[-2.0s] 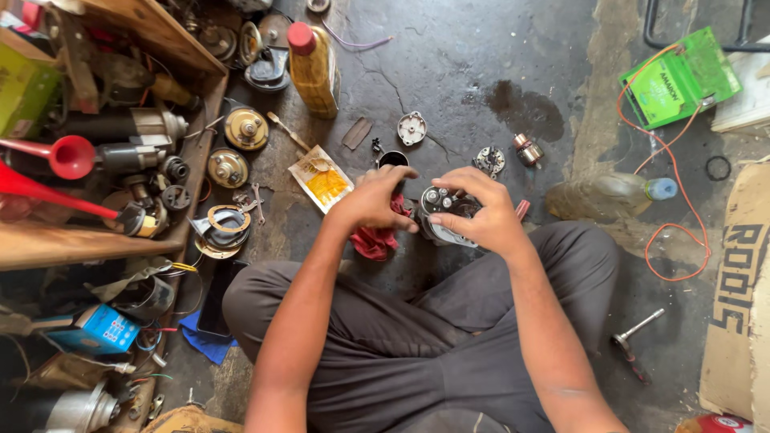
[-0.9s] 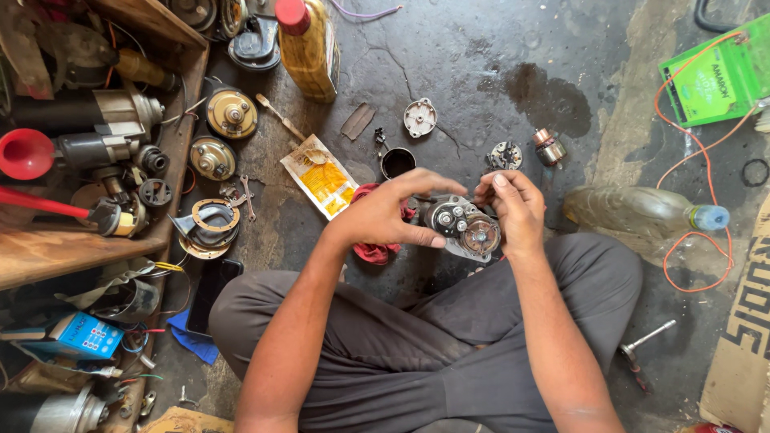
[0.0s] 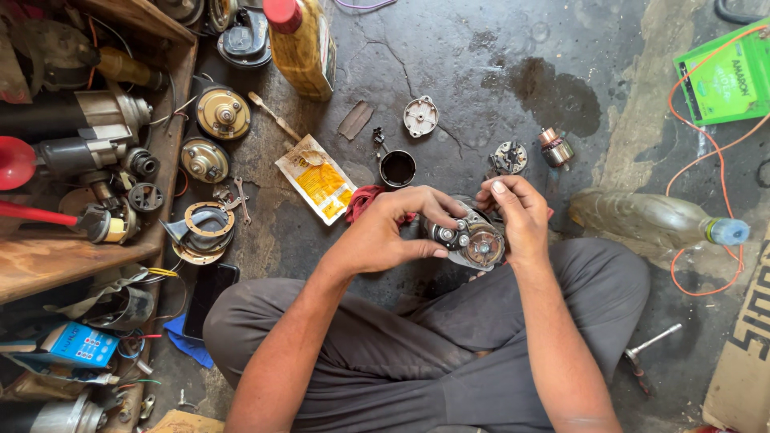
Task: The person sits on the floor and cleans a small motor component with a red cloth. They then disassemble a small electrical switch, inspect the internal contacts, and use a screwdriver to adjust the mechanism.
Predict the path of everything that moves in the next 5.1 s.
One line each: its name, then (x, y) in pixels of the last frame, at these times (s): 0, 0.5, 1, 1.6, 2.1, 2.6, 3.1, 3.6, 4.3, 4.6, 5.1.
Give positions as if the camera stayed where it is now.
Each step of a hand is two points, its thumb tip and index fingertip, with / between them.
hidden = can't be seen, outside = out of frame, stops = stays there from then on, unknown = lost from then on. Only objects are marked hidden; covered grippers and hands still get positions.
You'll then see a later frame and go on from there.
starter motor housing with black solenoid: (466, 237) (471, 240) (456, 231) (477, 223) (482, 223) stops
left hand: (448, 259)/(453, 228) (456, 259)/(447, 224) (469, 242)/(450, 223) (477, 221)/(474, 193) (485, 237)/(495, 193) (481, 225)/(482, 195) (493, 238)/(478, 206) (493, 242)/(480, 209) (489, 235)/(487, 202) (489, 233)/(495, 199) (492, 233)/(488, 196)
right hand: (499, 186)/(488, 185) (504, 206)/(505, 196) (424, 269)/(449, 256) (446, 244)/(443, 211) (464, 263)/(444, 220) (451, 242)/(476, 213) (468, 252)/(463, 231) (468, 256)/(460, 233) (470, 257)/(452, 243) (467, 254)/(452, 210) (464, 257)/(461, 223)

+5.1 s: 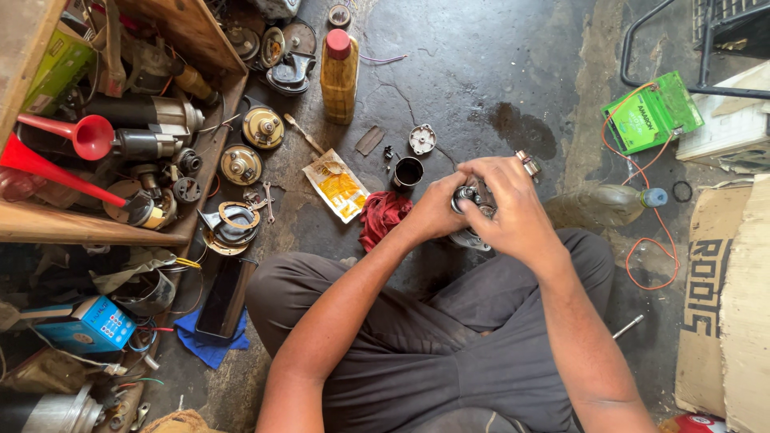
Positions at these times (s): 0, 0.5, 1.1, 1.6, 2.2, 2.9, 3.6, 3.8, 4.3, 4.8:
red cloth: (383, 216) (383, 216) (383, 216) (383, 216) (383, 216) (383, 216) (383, 216) (383, 216) (382, 211) (403, 257)
right hand: (467, 204)/(466, 171) (462, 195)/(480, 184) (464, 196)/(472, 183) (464, 198)/(470, 181) (474, 208)/(463, 185) (498, 185)/(495, 168) (542, 234)/(531, 224) (436, 300)/(431, 293) (376, 245)/(376, 236) (418, 263)/(421, 252)

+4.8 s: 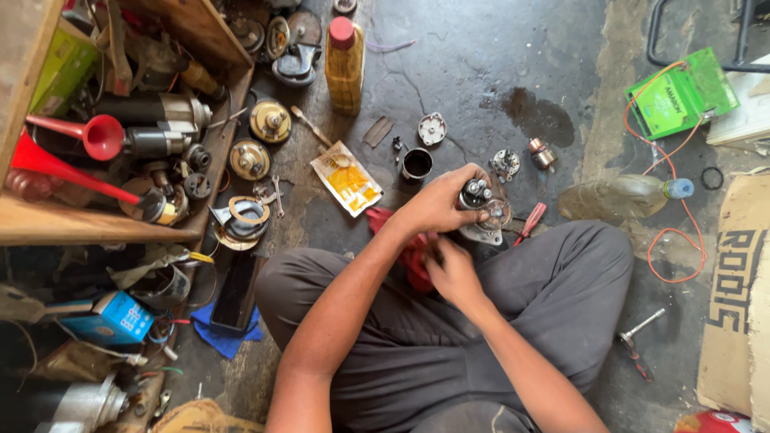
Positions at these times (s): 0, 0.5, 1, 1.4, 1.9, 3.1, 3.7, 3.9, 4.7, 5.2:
starter motor housing with black solenoid: (481, 206) (481, 208) (482, 210) (482, 210) (481, 210) (480, 201) (480, 183) hidden hidden hidden
red cloth: (411, 253) (466, 286) (437, 262) (437, 262) (437, 262) (446, 261) (473, 241) (449, 213) stops
small metal nut: hidden hidden (492, 267) (516, 229) (503, 222) hidden hidden hidden hidden hidden
right hand: (428, 258)/(431, 246) (483, 261)/(476, 271) (505, 266)/(480, 254) (516, 235)/(521, 219) (505, 228)/(507, 213) (474, 251)/(471, 233) (510, 197)/(510, 185) (469, 180)/(469, 166) (471, 177)/(486, 179) (468, 193)/(464, 175)

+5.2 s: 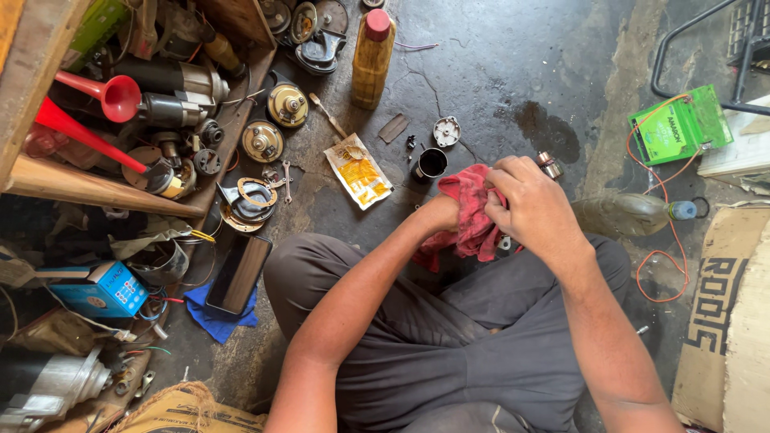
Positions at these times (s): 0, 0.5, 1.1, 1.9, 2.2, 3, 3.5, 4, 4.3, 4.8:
starter motor housing with black solenoid: hidden hidden (482, 199) hidden hidden (496, 211) (494, 210) stops
red cloth: (468, 213) (464, 217) (494, 233) (469, 234) (470, 229) (412, 297) stops
small metal nut: hidden hidden hidden hidden hidden hidden (523, 211) (497, 190) stops
left hand: (497, 215)/(500, 204) (490, 218)/(501, 192) (495, 219)/(500, 181) (493, 211)/(498, 196) (495, 212)/(500, 201) (491, 224)/(496, 190) stops
right hand: (490, 197)/(489, 179) (488, 210)/(477, 205) (532, 213)/(535, 187) (488, 177)/(502, 179) (496, 199)/(500, 185) (479, 274)/(480, 263) (523, 215)/(528, 205) (500, 192)/(499, 178) (496, 193)/(501, 178) (506, 192)/(513, 185)

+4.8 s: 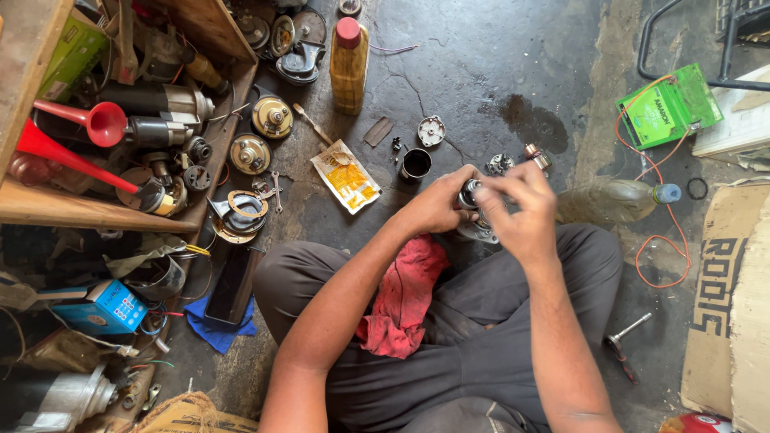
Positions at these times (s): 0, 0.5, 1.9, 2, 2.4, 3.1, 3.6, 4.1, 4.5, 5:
right hand: (483, 189)/(491, 181) (516, 174)/(491, 182) (470, 191)/(481, 177) (471, 194)/(476, 176) (470, 191)/(481, 181) (465, 195)/(476, 175) (464, 191)/(478, 182) (468, 198)/(472, 182) (465, 198)/(472, 181) (463, 197)/(478, 181)

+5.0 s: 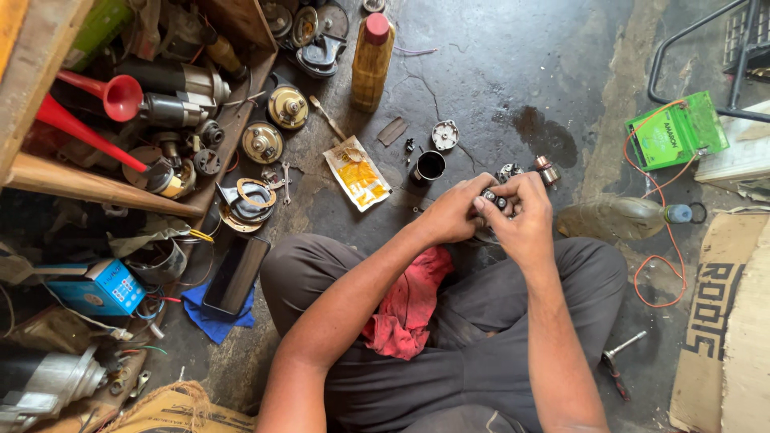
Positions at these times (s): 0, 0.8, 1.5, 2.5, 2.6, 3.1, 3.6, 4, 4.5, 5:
starter motor housing with black solenoid: (491, 210) (492, 213) (472, 217) (488, 219) (496, 215) stops
small metal washer: hidden hidden hidden hidden hidden hidden (527, 183) (510, 195) (502, 193) (503, 193)
left hand: (487, 218)/(492, 191) (490, 222)/(497, 188) (410, 162)/(412, 146) (452, 154)/(454, 154) (472, 151)/(474, 149) (511, 175)/(516, 169) (512, 166)/(521, 177) (492, 153)/(511, 166) stops
right hand: (479, 202)/(496, 188) (479, 200)/(491, 192) (480, 205)/(493, 194) (483, 239)/(526, 204) (485, 233)/(529, 201) (504, 225)/(540, 196) (527, 189)/(535, 176) (510, 204)/(516, 189) (504, 202)/(509, 188) (508, 202)/(509, 189)

